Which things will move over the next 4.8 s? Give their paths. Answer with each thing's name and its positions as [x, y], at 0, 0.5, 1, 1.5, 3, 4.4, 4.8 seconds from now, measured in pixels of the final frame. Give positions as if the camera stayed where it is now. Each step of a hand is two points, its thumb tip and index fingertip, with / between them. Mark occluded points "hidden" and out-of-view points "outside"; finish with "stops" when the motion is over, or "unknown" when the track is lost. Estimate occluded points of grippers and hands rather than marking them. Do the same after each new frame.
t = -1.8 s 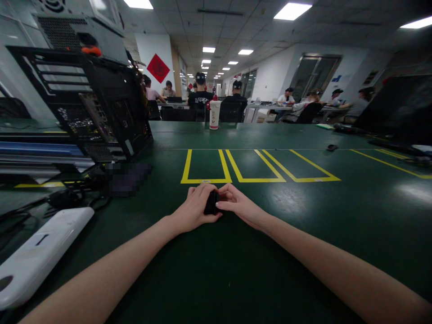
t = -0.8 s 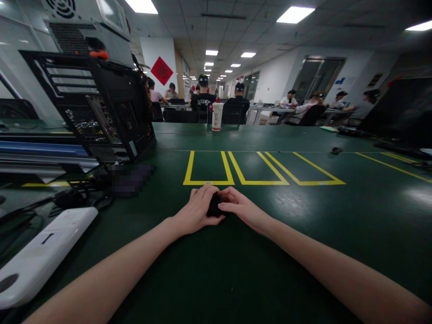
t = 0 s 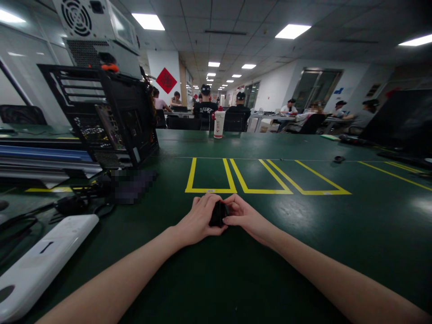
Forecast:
left hand: [230, 228]/[231, 204] [232, 228]/[232, 205] [233, 229]/[232, 197] [231, 232]/[231, 194] [233, 229]/[228, 197] stops

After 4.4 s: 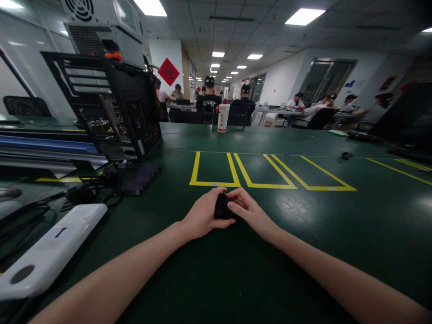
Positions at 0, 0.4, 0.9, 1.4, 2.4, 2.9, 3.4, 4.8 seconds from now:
left hand: [239, 222]/[234, 190] [238, 221]/[234, 190] [237, 221]/[238, 192] [232, 217]/[237, 194] [233, 225]/[228, 180] [235, 230]/[224, 198] [235, 225]/[224, 199] [235, 226]/[224, 198]
right hand: [235, 204]/[232, 200] [236, 212]/[234, 200] [236, 205]/[233, 198] [235, 213]/[234, 200] [233, 213]/[230, 201] [234, 218]/[233, 203] [235, 217]/[233, 203] [234, 213]/[232, 204]

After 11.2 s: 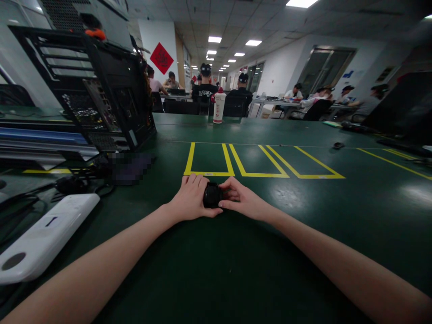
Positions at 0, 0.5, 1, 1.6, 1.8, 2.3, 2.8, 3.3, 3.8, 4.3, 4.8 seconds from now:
right hand: [227, 206]/[226, 191] [226, 201]/[224, 190] [226, 196]/[225, 188] [226, 199]/[225, 189] [226, 201]/[224, 189] [226, 197]/[225, 189] [227, 201]/[225, 191] stops

